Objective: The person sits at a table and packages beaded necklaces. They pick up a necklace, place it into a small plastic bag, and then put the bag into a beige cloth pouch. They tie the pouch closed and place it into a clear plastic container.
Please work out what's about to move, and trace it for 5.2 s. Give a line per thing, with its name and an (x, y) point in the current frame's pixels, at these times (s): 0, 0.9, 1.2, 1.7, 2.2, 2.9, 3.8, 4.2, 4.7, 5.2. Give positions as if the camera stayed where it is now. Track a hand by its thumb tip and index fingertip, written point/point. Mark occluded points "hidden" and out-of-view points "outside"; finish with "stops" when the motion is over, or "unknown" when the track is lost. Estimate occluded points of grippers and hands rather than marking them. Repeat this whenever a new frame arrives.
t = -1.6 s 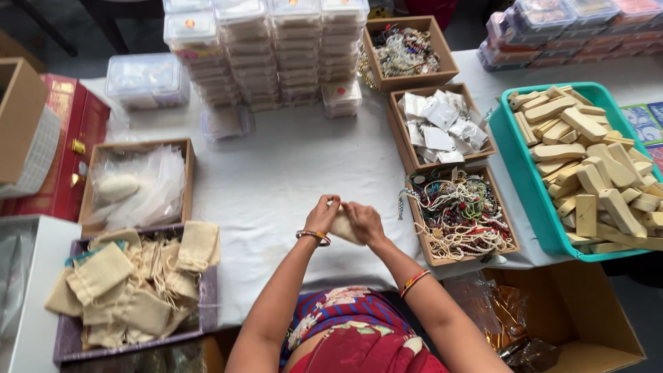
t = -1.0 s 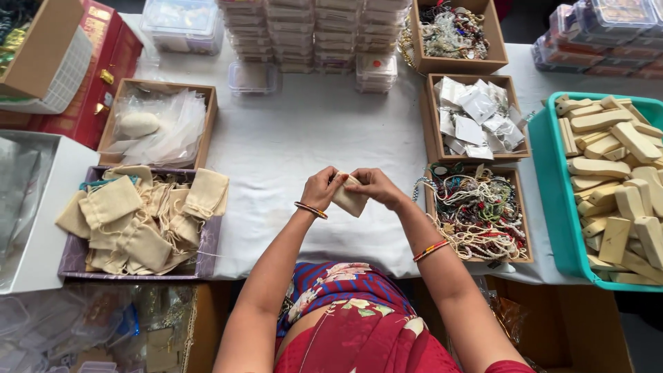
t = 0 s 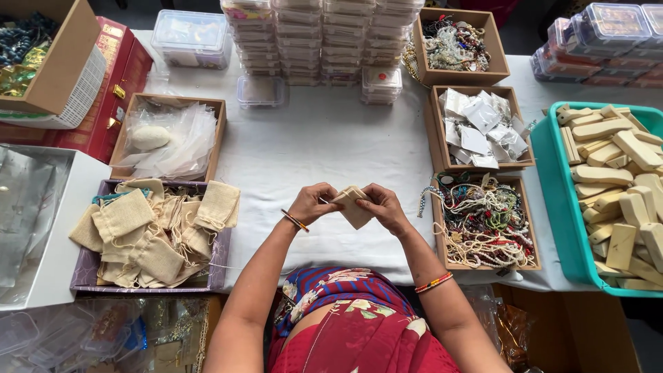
beige cloth pouch: (354, 207) (359, 223) (359, 217) (380, 196) (383, 196) (382, 196) (376, 192) (379, 194) (375, 184) (376, 173)
small clear plastic container with red sticker: hidden hidden hidden hidden hidden outside (92, 361) outside (312, 180) (353, 179)
flat tan cardboard piece: hidden hidden hidden hidden hidden outside (135, 339) outside (70, 347) (70, 347)
left hand: (342, 208)/(338, 201) (354, 206)/(350, 200) (328, 194)/(320, 180) (47, 263)/(37, 270) (66, 343)/(57, 353) outside (78, 359)/(90, 369) (63, 324)/(39, 352) (305, 194)/(307, 178) (353, 182)/(343, 166)
right hand: (357, 201)/(357, 197) (360, 212)/(358, 212) (360, 208)/(359, 209) (385, 191)/(387, 191) (391, 192)/(392, 191) (389, 191)/(391, 190) (383, 187)/(386, 185) (385, 189)/(389, 187) (380, 184)/(379, 175) (376, 186)/(379, 179)

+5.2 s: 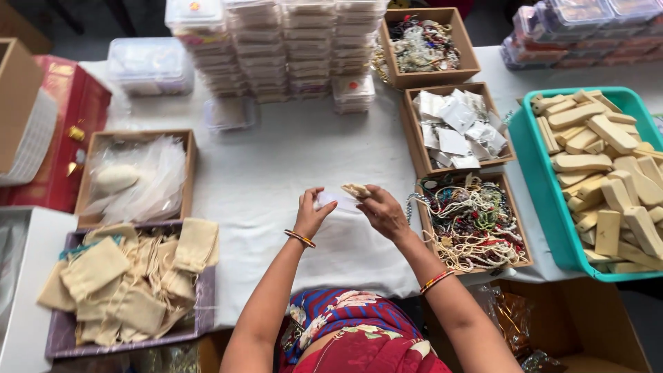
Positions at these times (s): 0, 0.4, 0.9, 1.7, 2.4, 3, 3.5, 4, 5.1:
beige cloth pouch: (356, 192) (357, 193) (339, 194) (352, 181) (326, 224) (327, 224) (329, 222) (330, 218) (332, 232)
small clear plastic container with red sticker: (334, 202) (343, 208) (337, 210) (327, 226) (325, 224) (325, 225) (325, 222) (324, 217) (333, 230)
left hand: (335, 202)/(322, 187) (339, 210)/(329, 205) (335, 203)/(331, 199) (321, 240)/(307, 202) (320, 241)/(311, 208) (318, 242)/(311, 214) (323, 237)/(316, 228) (324, 233)/(318, 226) (323, 221)/(323, 207)
right hand: (359, 205)/(360, 198) (359, 207)/(365, 202) (336, 217)/(340, 201) (361, 187)/(360, 183) (327, 213)/(321, 211) (335, 239)/(330, 233) (339, 246)/(328, 235) (337, 245)/(331, 233) (343, 229)/(341, 197)

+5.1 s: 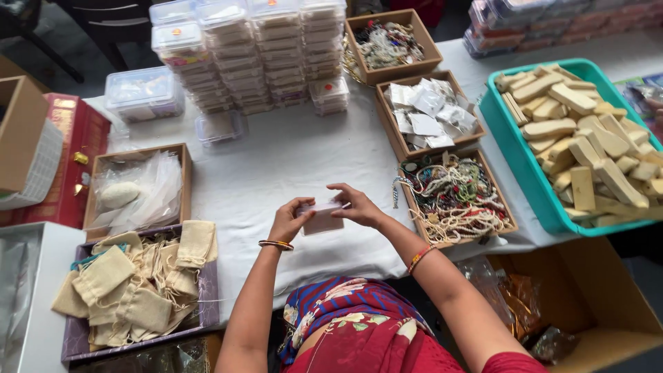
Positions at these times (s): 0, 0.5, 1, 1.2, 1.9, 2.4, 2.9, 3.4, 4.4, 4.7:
small clear plastic container with red sticker: (321, 216) (319, 215) (318, 207) (320, 208) (325, 104) (329, 79) (322, 76) stops
pale beaded necklace with tag: hidden hidden hidden hidden hidden hidden hidden hidden (447, 188) (442, 152)
left hand: (313, 211)/(312, 198) (310, 209)/(305, 200) (312, 210)/(307, 193) (313, 210)/(309, 197) (314, 228)/(298, 200) (315, 225)/(295, 193) (312, 220)/(295, 191) (307, 226)/(292, 196) (350, 292)/(346, 288) (354, 244)/(350, 241)
right hand: (332, 217)/(327, 187) (331, 211)/(325, 196) (333, 204)/(329, 175) (333, 206)/(328, 191) (342, 115)/(336, 101) (347, 95)/(343, 83) (355, 116)/(352, 98) (469, 158)/(473, 152) (447, 183)/(451, 181) (455, 129)/(458, 125)

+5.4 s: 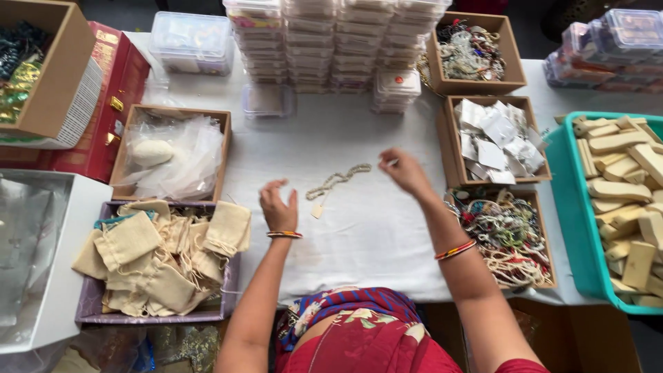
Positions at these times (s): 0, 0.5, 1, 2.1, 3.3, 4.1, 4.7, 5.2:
pale beaded necklace with tag: (336, 180) (328, 190) (336, 194) (342, 202) (335, 180) (335, 190) (327, 190) (328, 185)
left hand: (294, 191)/(284, 181) (301, 188)/(298, 190) (318, 197)/(305, 174) (325, 209)/(322, 202) (263, 180)/(259, 180) (263, 191)/(256, 185) (260, 192)/(251, 184) (261, 192)/(264, 188)
right hand: (379, 164)/(382, 154) (359, 187)/(361, 183) (363, 192)/(368, 173) (327, 199)/(330, 197) (414, 167)/(417, 161) (427, 179)/(422, 175) (367, 196)/(365, 186) (330, 231)/(330, 199)

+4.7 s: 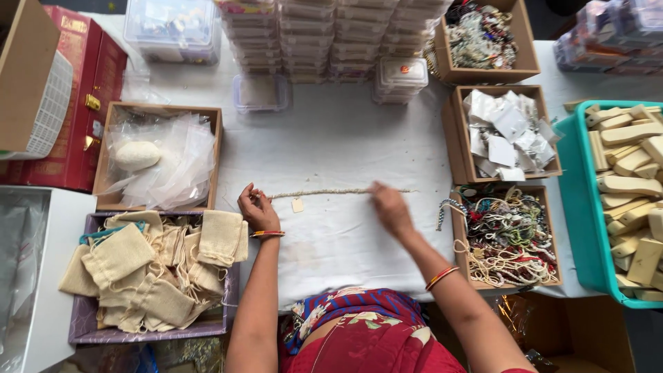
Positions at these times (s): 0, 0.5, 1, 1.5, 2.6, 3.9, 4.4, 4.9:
pale beaded necklace with tag: (331, 192) (333, 187) (338, 181) (337, 182) (331, 180) (372, 199) (332, 199) (335, 189)
left hand: (261, 193)/(252, 184) (262, 193)/(266, 189) (263, 193)/(268, 188) (263, 192)/(269, 190) (262, 189)/(264, 186) (339, 190)/(337, 186) (328, 189)/(336, 187) (327, 189)/(332, 184)
right hand: (373, 199)/(371, 188) (334, 234)/(334, 200) (314, 186)/(301, 175) (411, 152)/(409, 149) (348, 174)/(347, 154) (336, 214)/(342, 215) (335, 214)/(332, 215) (350, 201)/(339, 203)

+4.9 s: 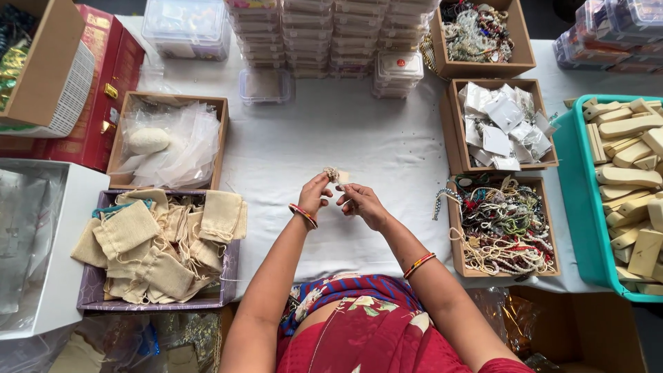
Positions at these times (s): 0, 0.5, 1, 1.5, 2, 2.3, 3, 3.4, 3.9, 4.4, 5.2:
pale beaded necklace with tag: (334, 176) (333, 191) (328, 189) (326, 188) (337, 191) (345, 194) (344, 199) (341, 200) (304, 195) stops
left hand: (326, 178)/(331, 173) (327, 206)/(328, 189) (327, 199)/(322, 186) (311, 183)/(310, 190) (311, 187)/(303, 174) (352, 186)/(352, 178) (349, 178)/(340, 178) (349, 180)/(341, 180) (346, 181)/(348, 182) (347, 182)/(350, 185) (344, 184)/(346, 188)
right hand: (347, 186)/(337, 190) (357, 194)/(354, 192) (336, 189)/(337, 185) (362, 171)/(365, 172) (388, 172)/(388, 173) (359, 182)/(358, 182) (352, 189)/(346, 199) (343, 194)/(341, 192) (355, 178)/(354, 178) (356, 178)/(357, 180) (364, 175)/(364, 175)

